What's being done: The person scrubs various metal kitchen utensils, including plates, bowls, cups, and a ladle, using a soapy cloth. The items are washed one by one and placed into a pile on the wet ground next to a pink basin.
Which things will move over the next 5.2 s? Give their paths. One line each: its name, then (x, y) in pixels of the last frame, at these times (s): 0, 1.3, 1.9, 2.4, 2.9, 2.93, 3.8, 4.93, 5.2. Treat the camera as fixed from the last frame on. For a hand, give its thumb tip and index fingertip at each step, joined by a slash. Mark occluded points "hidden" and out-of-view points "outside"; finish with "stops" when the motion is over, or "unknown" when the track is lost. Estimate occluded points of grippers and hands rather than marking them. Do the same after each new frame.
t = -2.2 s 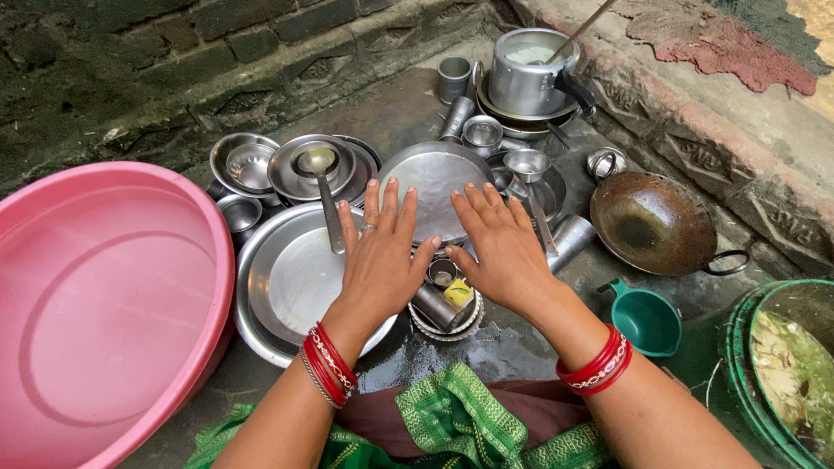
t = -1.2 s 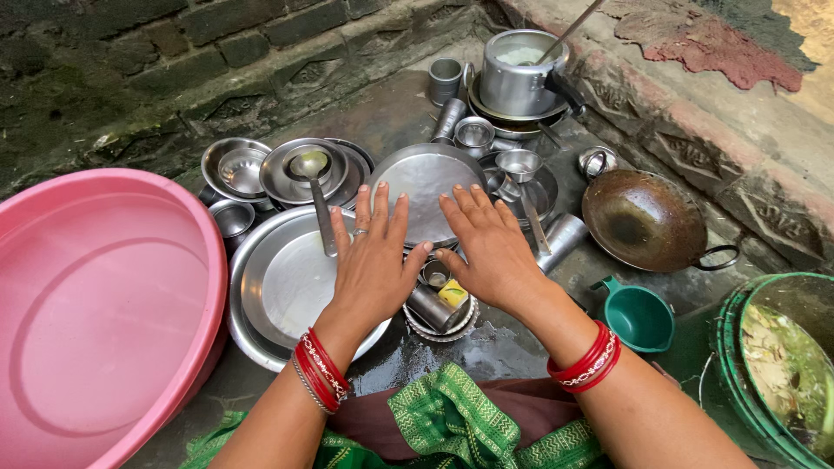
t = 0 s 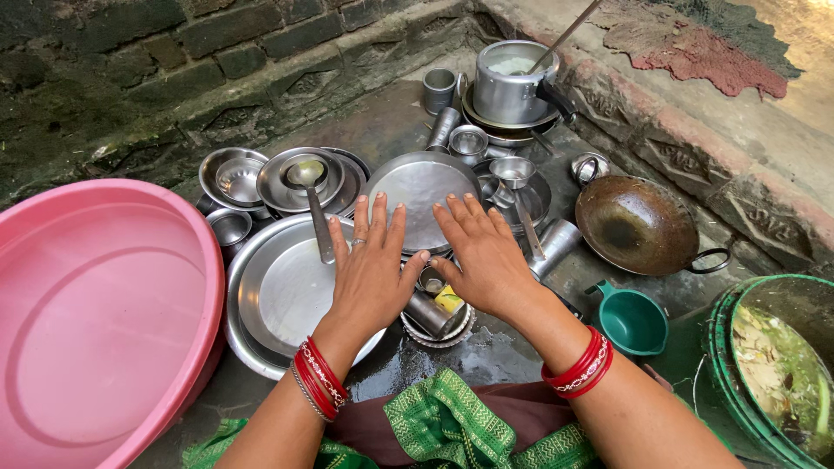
soapy white cloth: hidden (641, 467) outside outside outside outside (656, 450) (388, 216) (292, 238)
large flat-rimmed steel plate: (308, 289) (308, 289) (308, 289) (308, 289) (308, 289) (308, 289) (308, 289) (311, 250) (324, 222)
left hand: (424, 255)/(397, 207) (487, 274)/(471, 228) (494, 273)/(477, 231) (519, 279)/(504, 235) (524, 278)/(510, 233) (524, 279)/(510, 234) (378, 300)/(368, 285) (216, 241)/(242, 247) (202, 264)/(237, 249)

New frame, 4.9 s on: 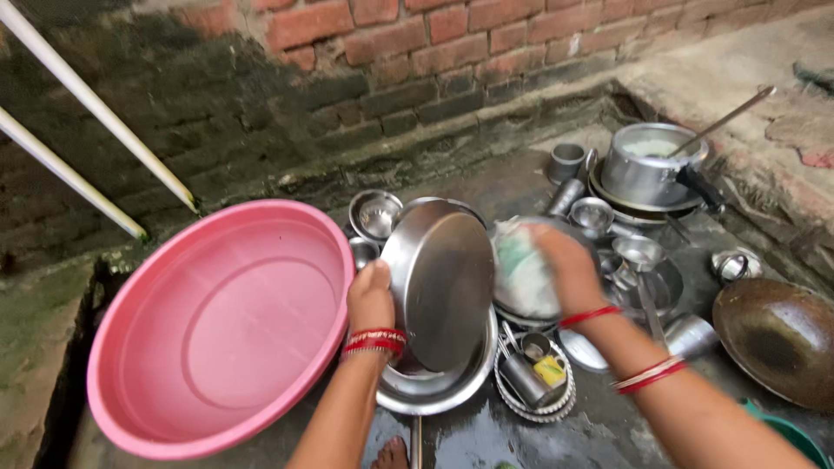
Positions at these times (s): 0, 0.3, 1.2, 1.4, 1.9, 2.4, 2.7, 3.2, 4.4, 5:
soapy white cloth: (521, 271) (447, 275) (512, 245) (437, 306) (534, 250) (605, 316) (616, 265) (589, 275) (514, 280) (609, 272)
large flat-rimmed steel plate: (440, 287) (454, 265) (453, 274) (484, 281) (490, 334) (525, 328) (526, 327) (519, 341) (499, 346) (525, 326)
left hand: (380, 265)/(394, 273) (361, 281)/(385, 274) (378, 288)/(406, 284) (399, 290)/(432, 288) (444, 321)/(477, 323) (428, 333)/(474, 346) (466, 325)/(467, 355) (433, 331)/(467, 348) (485, 314)/(487, 347) (437, 314)/(446, 297)
right hand: (536, 244)/(519, 239) (442, 323)/(431, 296) (501, 263)/(505, 237) (435, 347)/(428, 319) (528, 272)/(524, 250) (618, 262)/(609, 252) (601, 255)/(614, 242) (601, 269)/(589, 252) (512, 307)/(501, 287) (642, 274)/(628, 258)

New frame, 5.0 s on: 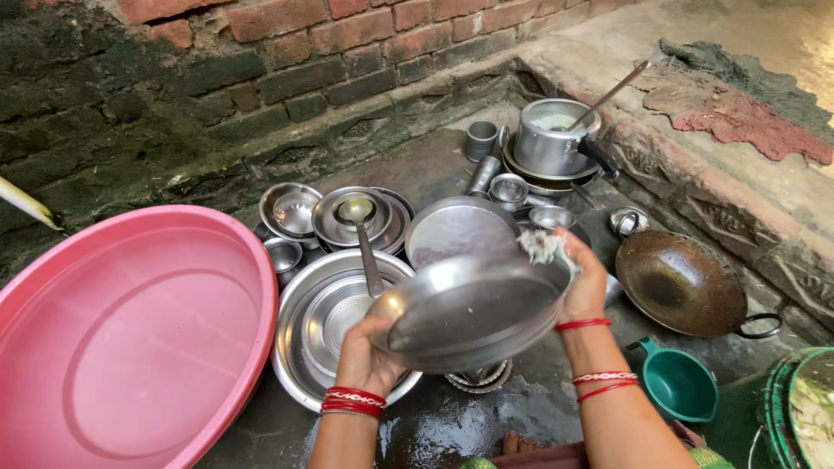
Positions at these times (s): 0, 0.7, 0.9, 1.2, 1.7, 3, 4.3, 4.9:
soapy white cloth: (543, 248) (403, 258) (463, 272) (423, 226) (370, 267) (442, 327) (454, 219) (480, 273)
large flat-rimmed steel plate: (472, 310) (457, 306) (426, 290) (467, 309) (438, 277) (430, 248) (439, 279) (454, 279)
left hand: (383, 314)/(390, 295) (381, 298)/(377, 273) (360, 292)/(352, 269) (391, 299)/(382, 272) (359, 291)/(350, 266) (379, 312)/(388, 299) (355, 303)/(373, 286) (377, 293)/(392, 277)
right hand: (572, 247)/(558, 232) (417, 290)/(404, 259) (449, 302)/(459, 260) (425, 259)/(426, 208) (379, 303)/(372, 271) (452, 357)/(432, 342) (453, 253)/(448, 220) (480, 311)/(473, 265)

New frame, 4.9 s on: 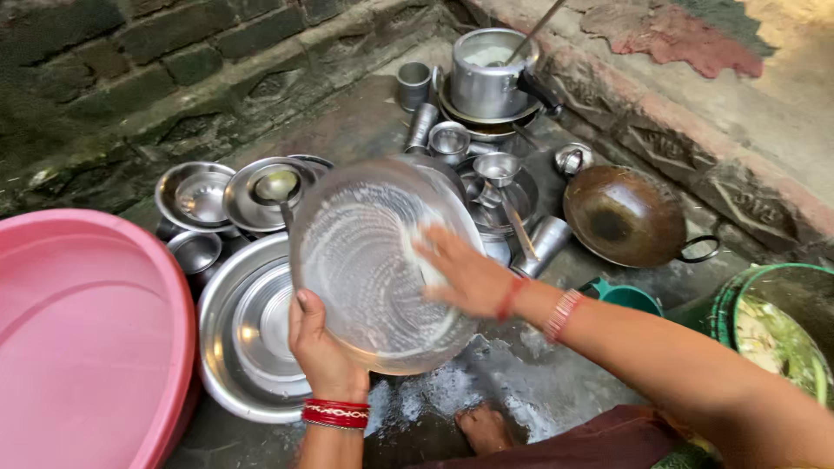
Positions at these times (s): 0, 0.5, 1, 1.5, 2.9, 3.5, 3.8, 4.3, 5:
soapy white cloth: (422, 248) (445, 258) (465, 268) (484, 276) (384, 317) (363, 284) (449, 255) (394, 278) (372, 275)
large flat-rimmed steel plate: (387, 264) (556, 342) (536, 353) (531, 367) stops
shallow ringed steel bowl: (280, 326) (280, 326) (305, 313) (290, 308) (397, 317) (375, 286) (388, 293) (377, 272) (417, 300)
left hand: (301, 292)/(321, 269) (458, 314)/(465, 318) (344, 358)/(343, 344) (303, 319)/(309, 304) (352, 291)/(367, 320) (300, 299)/(338, 308) (296, 301)/(341, 321) (344, 301)/(321, 271) (369, 290)/(366, 260)
right hand: (426, 289)/(414, 239) (588, 402)/(561, 374) (541, 420)/(527, 411) (474, 293)/(466, 267) (372, 297)/(357, 285) (363, 309)/(355, 288) (462, 208)/(447, 203) (385, 283)/(396, 245) (379, 285)/(378, 245)

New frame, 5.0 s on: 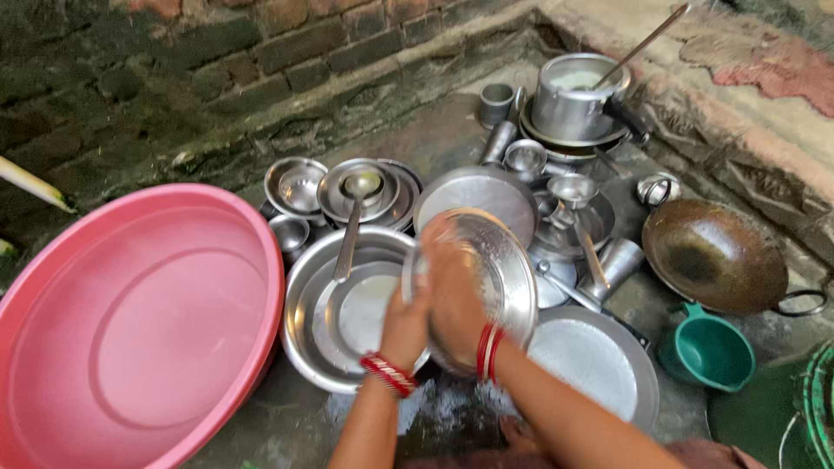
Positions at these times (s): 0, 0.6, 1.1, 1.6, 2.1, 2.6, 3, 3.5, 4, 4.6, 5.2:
soapy white cloth: (427, 267) (459, 313) (546, 370) (517, 328) (507, 292) (422, 289) (403, 352) (454, 315) (427, 330) (502, 261) (480, 258)
shallow ringed steel bowl: (472, 289) (446, 280) (573, 359) (574, 374) stops
small flat-rimmed steel plate: (375, 313) (375, 313) (377, 305) (366, 298) (317, 305) (420, 310) (401, 298) (418, 286) (415, 267) (454, 300) (476, 301)
left hand: (427, 277)/(426, 251) (385, 276)/(401, 272) (362, 344)/(339, 368) (373, 345)/(355, 350) (312, 323)/(295, 295) (362, 304)/(351, 283) (331, 283)/(341, 264) (361, 288)/(383, 273) (362, 294)/(344, 276) (431, 324)/(412, 290) (483, 318)/(456, 319)
right hand: (433, 277)/(436, 241) (488, 330)/(452, 304) (567, 402)/(544, 372) (513, 345)/(505, 314) (496, 308)/(495, 277) (411, 271)/(420, 236) (418, 385)/(389, 335) (447, 345)/(421, 333) (456, 341)/(423, 320) (493, 301)/(464, 262) (473, 256)/(461, 240)

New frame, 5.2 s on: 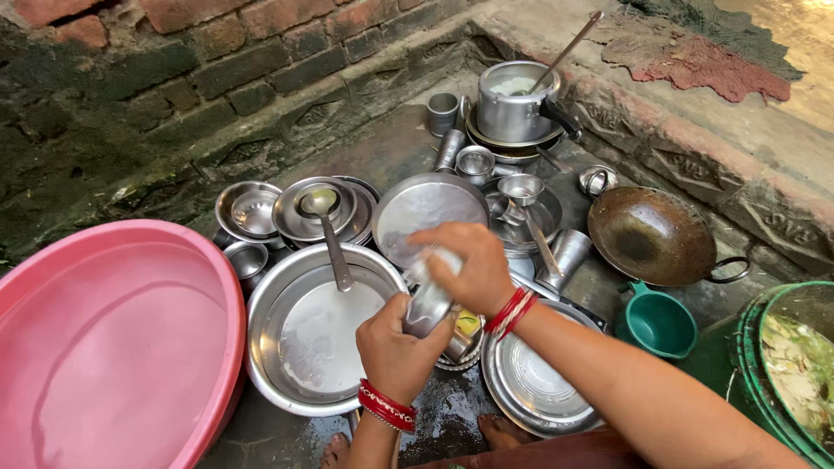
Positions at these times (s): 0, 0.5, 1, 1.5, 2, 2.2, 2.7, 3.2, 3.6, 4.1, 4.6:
soapy white cloth: (440, 262) (445, 235) (406, 275) (558, 296) (564, 309) (563, 309) (550, 287) (545, 261) (475, 245) (403, 227) (393, 264)
small flat-rimmed steel plate: (434, 300) (438, 294) (396, 290) (487, 323) (552, 361) stops
large deep steel bowl: (328, 328) (328, 328) (328, 328) (328, 328) (325, 322) (328, 322) (332, 324) (310, 334) (337, 305) (441, 293) (443, 287)
left hand: (448, 318)/(423, 323) (445, 297)/(424, 298) (346, 296)/(380, 293) (519, 369)/(486, 367) (393, 359)/(383, 350) (384, 371)/(380, 362) (389, 362)/(387, 362) (276, 301)/(281, 307) (238, 309)/(259, 302) (347, 302)/(375, 296) (370, 295)/(398, 288)
right hand: (433, 261)/(421, 247) (456, 215)/(443, 215) (409, 304)/(409, 274) (540, 289)/(537, 283) (581, 326)/(570, 305) (571, 318)/(567, 305) (557, 301)/(550, 281) (547, 276)/(540, 253) (459, 257)/(463, 232) (412, 256)/(401, 234) (395, 309)/(377, 290)

